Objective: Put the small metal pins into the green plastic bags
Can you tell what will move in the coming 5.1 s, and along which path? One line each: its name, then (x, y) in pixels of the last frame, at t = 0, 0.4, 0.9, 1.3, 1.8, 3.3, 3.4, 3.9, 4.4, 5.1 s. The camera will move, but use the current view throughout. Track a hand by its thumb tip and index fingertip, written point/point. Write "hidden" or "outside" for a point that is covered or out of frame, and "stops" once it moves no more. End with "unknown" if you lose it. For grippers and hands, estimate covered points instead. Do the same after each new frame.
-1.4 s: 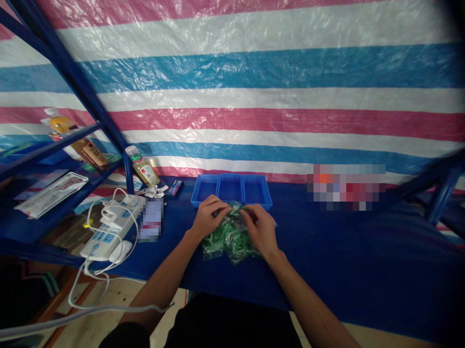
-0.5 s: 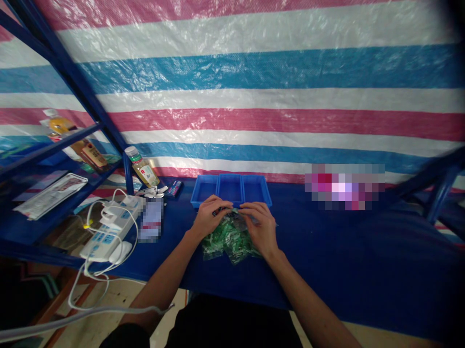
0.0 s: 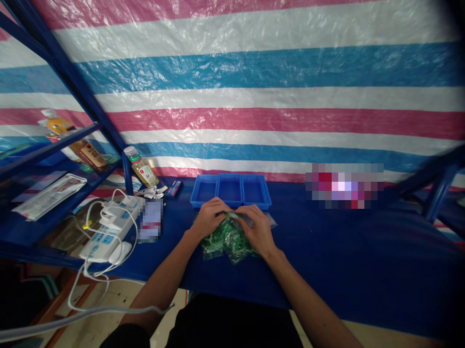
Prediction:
small plastic bag with green parts: (232, 216) (233, 212) (234, 214) (232, 213) (233, 214) (238, 209) (238, 207) (235, 211) (236, 208) (236, 206)
right hand: (238, 216)/(234, 214) (238, 215)/(236, 214) (240, 216)/(238, 220) (239, 216)/(235, 216) (239, 216)/(234, 214) (246, 212)/(245, 206) (248, 212)/(243, 208) (241, 214)/(238, 216) (247, 212)/(241, 208) (243, 213)/(245, 209)

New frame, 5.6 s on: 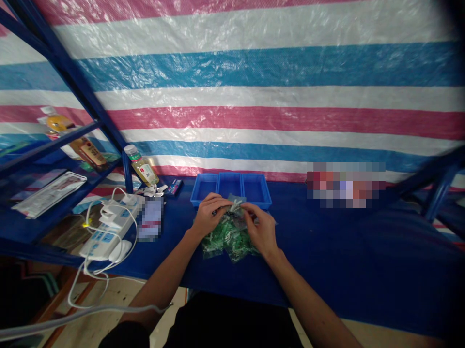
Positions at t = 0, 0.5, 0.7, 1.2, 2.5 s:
small plastic bag with green parts: (235, 205) (208, 182) (208, 186) stops
left hand: (229, 207)/(234, 205) (204, 181)/(202, 178) (202, 176)/(200, 170) (222, 208)/(224, 207) (228, 214)/(228, 212)

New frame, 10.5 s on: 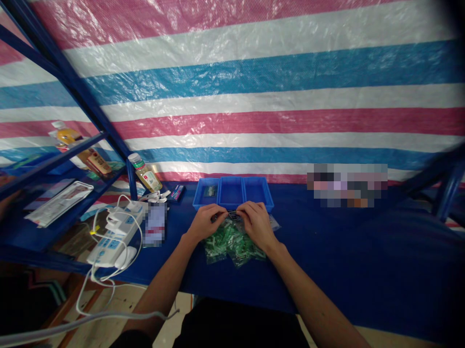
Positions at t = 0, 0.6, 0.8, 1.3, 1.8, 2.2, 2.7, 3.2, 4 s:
right hand: (239, 212)/(236, 215) (238, 215)/(234, 219) (235, 217)/(231, 220) (234, 216)/(232, 220) (236, 211)/(239, 221) (237, 213)/(235, 216) (251, 191)/(249, 187) (265, 221)/(263, 219) (240, 217)/(238, 217)

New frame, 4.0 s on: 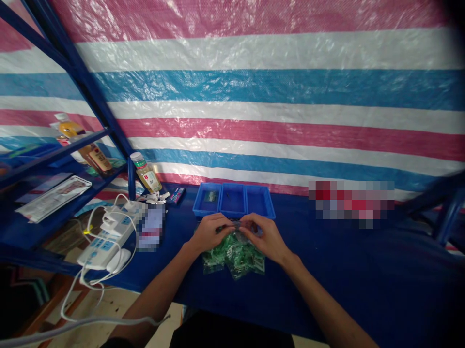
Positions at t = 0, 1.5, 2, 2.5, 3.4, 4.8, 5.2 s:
right hand: (241, 227)/(240, 226) (242, 234)/(241, 238) (243, 234)/(241, 234) (242, 234)/(242, 236) (242, 233)/(241, 237) (245, 232)/(241, 232) (249, 231)/(240, 227)

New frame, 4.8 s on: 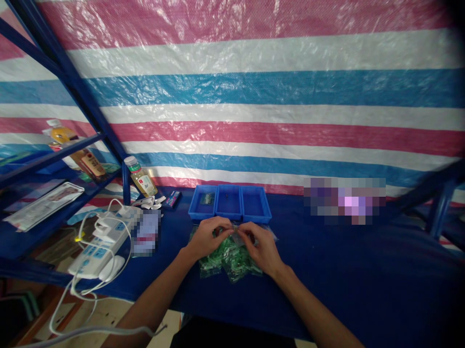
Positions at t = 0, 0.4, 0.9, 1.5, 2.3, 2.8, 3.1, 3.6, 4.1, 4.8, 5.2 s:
small clear zip bag for metal pins: (236, 234) (237, 233) (234, 234) (236, 233) (234, 225) (236, 234) (239, 227) (251, 199) stops
left hand: (233, 232)/(231, 230) (230, 231)/(236, 224) (225, 232)/(237, 227) (232, 234)/(233, 235) (233, 234)/(233, 217) (232, 233)/(233, 233) (231, 230)/(231, 232) (229, 228)/(231, 228) (227, 228)/(229, 225) (230, 232)/(234, 227) (230, 233)/(235, 228)
right hand: (241, 233)/(238, 234) (245, 232)/(236, 228) (242, 233)/(235, 230) (241, 233)/(241, 225) (244, 231)/(239, 230) (242, 234)/(240, 228) (248, 226)/(245, 225) (257, 217)/(254, 214) (238, 236)/(236, 232) (239, 233)/(236, 237) (240, 232)/(233, 234)

